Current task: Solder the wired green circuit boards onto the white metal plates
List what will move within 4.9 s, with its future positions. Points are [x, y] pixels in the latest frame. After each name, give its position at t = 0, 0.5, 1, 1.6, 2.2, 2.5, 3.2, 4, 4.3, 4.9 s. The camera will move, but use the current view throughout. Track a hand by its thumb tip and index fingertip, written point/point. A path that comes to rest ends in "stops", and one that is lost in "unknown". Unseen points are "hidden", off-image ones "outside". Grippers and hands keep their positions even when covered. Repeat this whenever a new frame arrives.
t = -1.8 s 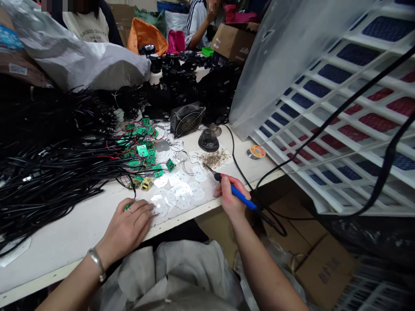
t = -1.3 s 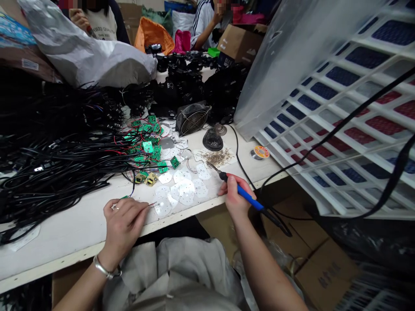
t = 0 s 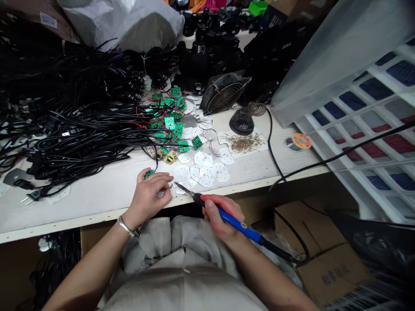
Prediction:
blue soldering iron: [228, 219] [224, 217] [225, 215] [226, 216] [233, 214] [198, 211] [196, 211] [199, 212] [200, 208] [225, 218]
left hand: [167, 188]/[168, 193] [167, 187]/[169, 192] [167, 188]/[169, 193] [166, 188]/[168, 193] [166, 187]/[169, 192] [168, 188]/[169, 191] [161, 186]/[165, 185] [171, 185]/[171, 188] [170, 187]/[171, 191] [167, 187]/[170, 192]
right hand: [206, 200]/[200, 200] [201, 198]/[195, 199] [202, 198]/[196, 198] [202, 198]/[196, 198] [213, 196]/[211, 187] [185, 196]/[181, 187] [183, 195]/[178, 187] [184, 195]/[180, 188] [188, 197]/[185, 185] [201, 197]/[200, 203]

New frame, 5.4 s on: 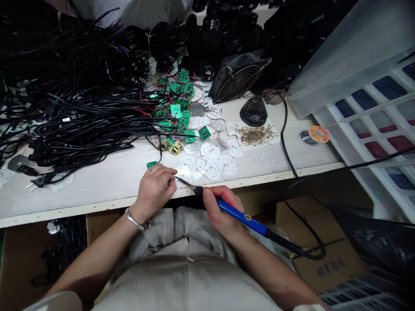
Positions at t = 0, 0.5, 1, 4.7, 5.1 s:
blue soldering iron: [229, 210] [228, 210] hidden [283, 172] [286, 176]
left hand: [171, 178]/[174, 183] [172, 178]/[175, 183] [173, 178]/[173, 182] [101, 171]/[105, 174] [129, 165]/[130, 169]

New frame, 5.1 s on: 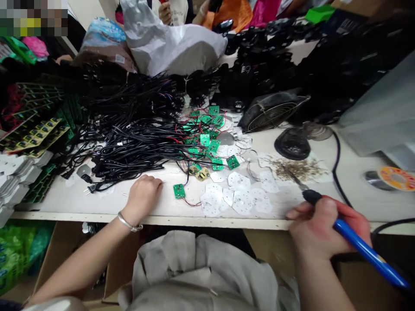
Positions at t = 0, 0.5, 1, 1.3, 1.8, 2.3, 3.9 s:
blue soldering iron: [344, 230] [351, 237] [306, 256] [280, 267] [266, 262] [268, 262] [241, 246]
left hand: [159, 184]/[159, 187] [173, 189]/[175, 191] [204, 206]/[204, 212] [200, 204]/[203, 208] [201, 204]/[203, 210] [201, 205]/[203, 210] [199, 202]/[200, 202]

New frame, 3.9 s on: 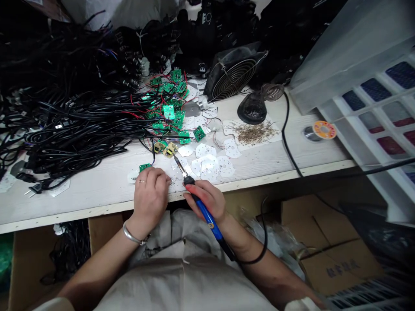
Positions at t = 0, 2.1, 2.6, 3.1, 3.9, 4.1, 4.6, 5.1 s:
blue soldering iron: [204, 211] hidden [240, 208] [237, 208] [238, 209] [238, 210] [241, 206] [216, 207]
wired green circuit board: [145, 168] hidden [147, 170] [147, 170] [148, 169] [148, 169] [147, 169] [116, 167]
white metal plate: [176, 182] hidden [183, 181] [183, 181] [183, 181] [183, 181] [183, 181] [140, 184]
left hand: [167, 180]/[169, 180] [174, 187]/[173, 186] [168, 184]/[172, 185] [175, 180]/[177, 182] [175, 180]/[176, 182] [175, 180]/[175, 182] [174, 180]/[176, 183] [122, 185]/[129, 187]

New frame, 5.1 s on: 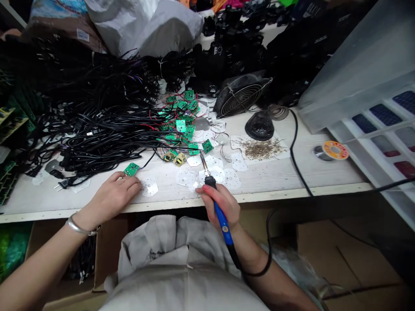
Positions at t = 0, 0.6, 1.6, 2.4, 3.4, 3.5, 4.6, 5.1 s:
blue soldering iron: [219, 214] [217, 204] [212, 205] [198, 204] [188, 207] [182, 208] [203, 214] [227, 215]
wired green circuit board: [170, 156] [170, 156] [166, 161] hidden [144, 202] [147, 194] hidden hidden
left hand: [134, 187]/[139, 189] [184, 189]/[188, 181] [164, 165]/[160, 166] [149, 183]/[150, 172] [143, 191]/[144, 190] [147, 188]/[151, 186] [170, 185]/[170, 188] [174, 183]/[176, 187]
right hand: [205, 195]/[203, 187] [207, 188]/[205, 180] [202, 188]/[200, 178] [192, 185]/[187, 180] [172, 191]/[174, 192] [169, 192]/[171, 193] [188, 203]/[186, 189] [213, 208]/[202, 189]

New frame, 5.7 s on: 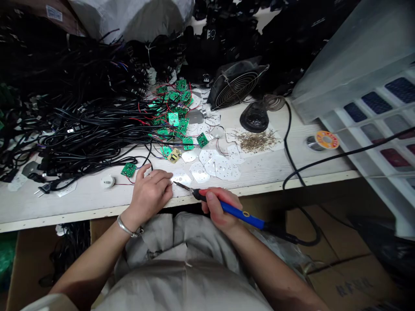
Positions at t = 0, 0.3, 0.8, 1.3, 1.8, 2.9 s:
blue soldering iron: [231, 210] [226, 215] [231, 214] [202, 215] [202, 213] [225, 211]
right hand: [207, 192]/[198, 195] [203, 198]/[195, 199] [208, 197]/[201, 193] [185, 202]/[183, 193] [186, 201]/[184, 191] [204, 195]/[197, 198]

